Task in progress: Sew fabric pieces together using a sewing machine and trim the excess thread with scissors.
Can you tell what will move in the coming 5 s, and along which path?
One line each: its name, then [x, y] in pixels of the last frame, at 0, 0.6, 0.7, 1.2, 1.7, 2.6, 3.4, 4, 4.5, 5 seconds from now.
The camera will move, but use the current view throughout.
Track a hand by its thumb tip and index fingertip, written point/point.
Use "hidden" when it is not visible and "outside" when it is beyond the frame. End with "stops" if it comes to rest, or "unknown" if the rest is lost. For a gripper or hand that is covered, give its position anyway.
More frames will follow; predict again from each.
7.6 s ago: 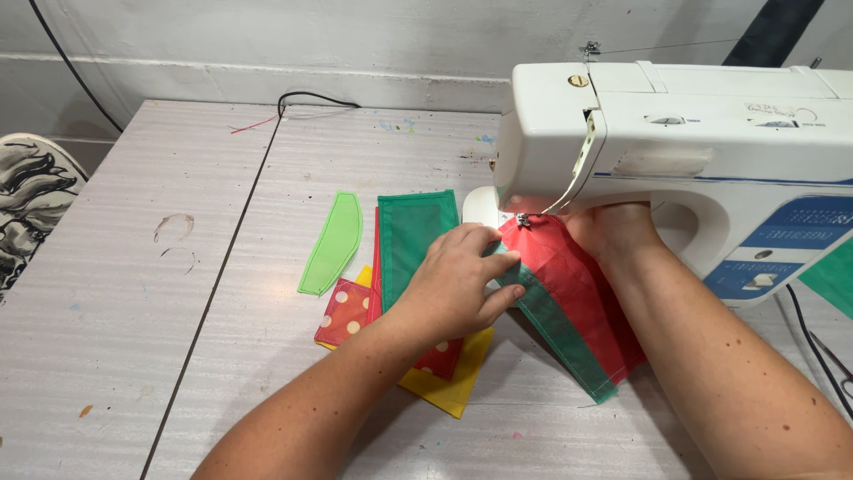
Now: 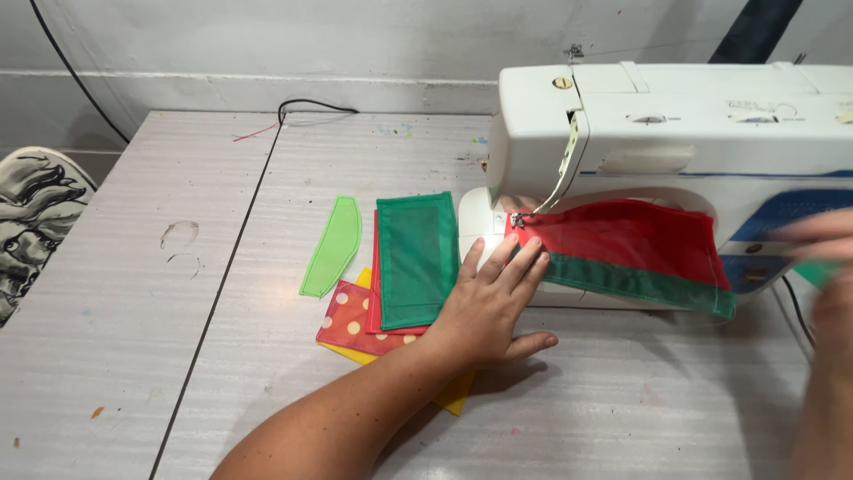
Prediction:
red fabric panel with green strip: [620, 256] [641, 251] [642, 254] [628, 251] [613, 253] [611, 255] [614, 272] stops
right hand: [769, 291]/[705, 280] [571, 158]/[552, 151] [560, 161]/[545, 158] [553, 228]/[545, 215] [551, 263]/[539, 238] [549, 268]/[540, 243] [540, 292]/[537, 250] [562, 185]/[548, 163] unknown

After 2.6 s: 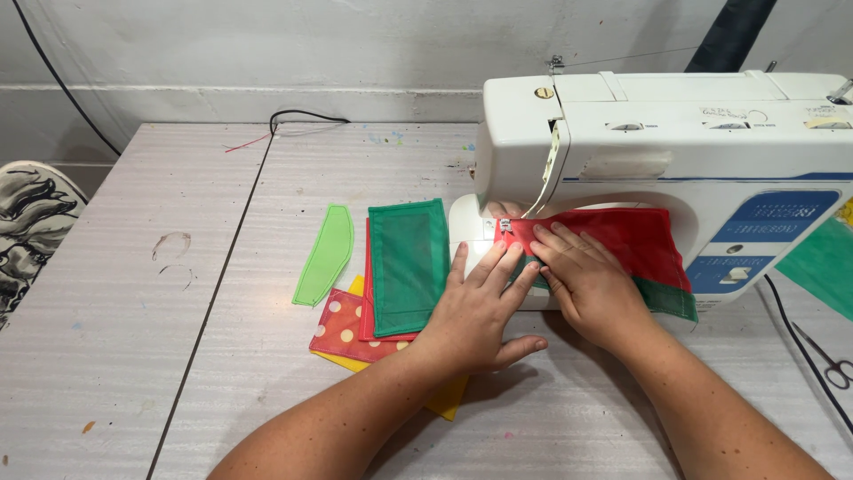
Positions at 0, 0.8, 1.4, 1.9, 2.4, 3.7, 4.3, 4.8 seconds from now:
red fabric panel with green strip: [600, 259] [603, 276] [596, 280] [599, 273] [599, 277] [507, 312] [509, 313] [502, 314]
left hand: [543, 344]/[536, 266] [534, 338]/[525, 268] [547, 351]/[537, 266] [547, 352]/[535, 266] [545, 354]/[536, 267] [532, 328]/[507, 263] [498, 283]/[498, 248] [495, 282]/[498, 248]
right hand: [540, 273]/[531, 248] [532, 296]/[528, 254] [550, 191]/[537, 170] unknown

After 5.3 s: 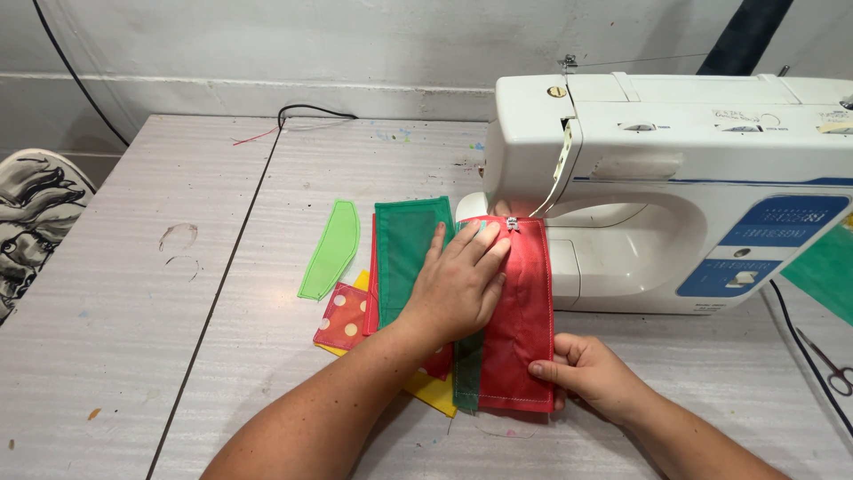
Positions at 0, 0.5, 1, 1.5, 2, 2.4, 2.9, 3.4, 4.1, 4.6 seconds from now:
red fabric panel with green strip: [508, 312] [507, 312] [510, 309] [518, 308] [522, 307] [525, 307] [527, 305] stops
left hand: [501, 278]/[507, 244] [501, 275]/[506, 247] [504, 277]/[506, 245] [507, 283]/[509, 242] [510, 287]/[510, 241] stops
right hand: [531, 368]/[530, 371] [530, 370]/[526, 369] [535, 367]/[531, 366] [542, 362]/[541, 365] [550, 357]/[549, 361] [556, 355]/[555, 357] [563, 353]/[559, 352] [567, 348]/[560, 347] [560, 349]/[549, 345] [561, 349]/[549, 343]

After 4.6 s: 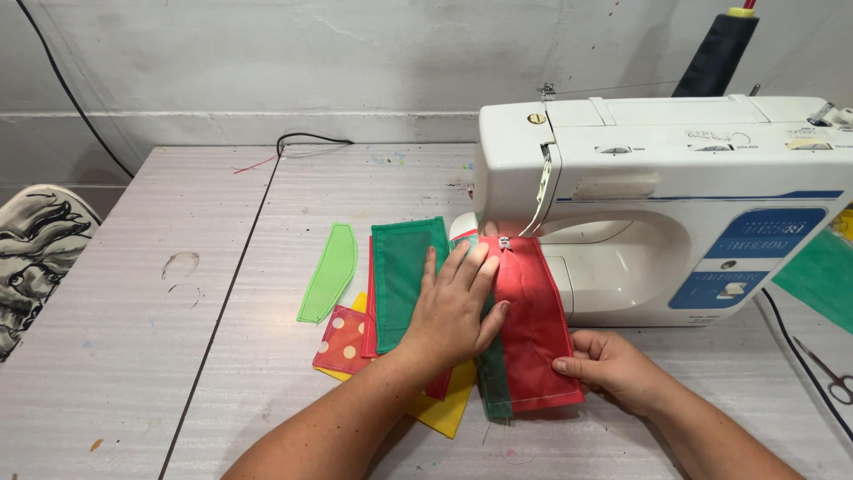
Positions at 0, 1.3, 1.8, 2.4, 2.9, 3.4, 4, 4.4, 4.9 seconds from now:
red fabric panel with green strip: [518, 317] [519, 316] [517, 314] [514, 310] [511, 309] [506, 306] [501, 303] [499, 300] [495, 297]
left hand: [505, 304]/[496, 262] [506, 304]/[495, 269] [506, 304]/[495, 265] [505, 305]/[507, 279] [495, 305]/[502, 277] [491, 305]/[501, 275] [487, 302]/[498, 271] [481, 300]/[496, 272] [496, 297]/[493, 270]
right hand: [556, 365]/[544, 360] [557, 364]/[544, 357] [557, 363]/[542, 356] [551, 365]/[536, 357] [547, 366]/[544, 372] [547, 359]/[548, 375] [539, 361]/[537, 381] [531, 365]/[527, 383] [523, 369]/[519, 387]

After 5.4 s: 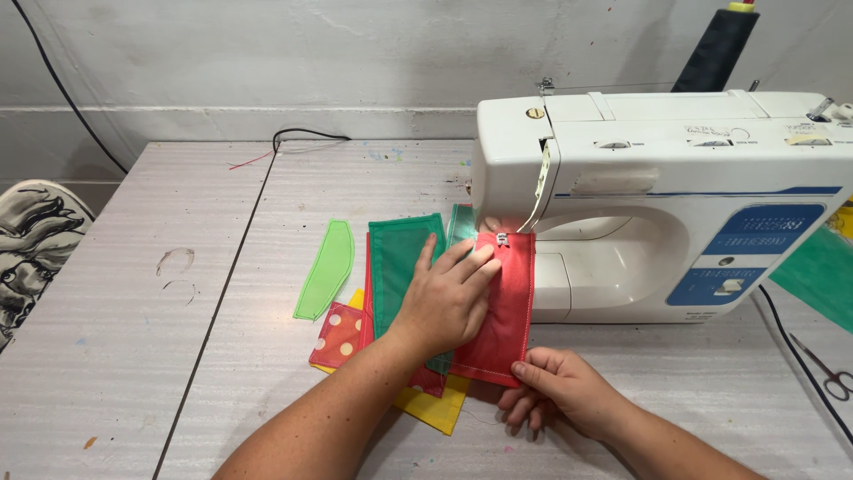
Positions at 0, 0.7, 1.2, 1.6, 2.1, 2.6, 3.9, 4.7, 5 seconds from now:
red fabric panel with green strip: [490, 291] [488, 289] [488, 287] [487, 285] [486, 283] [488, 283] [497, 281] [502, 281] [504, 280]
right hand: [513, 367]/[511, 384] [509, 368]/[504, 382] [509, 368]/[504, 382] [509, 367]/[505, 381] [508, 366]/[505, 380] [515, 361]/[514, 377] [538, 352]/[539, 367] [549, 346]/[545, 359] [555, 344]/[552, 356]

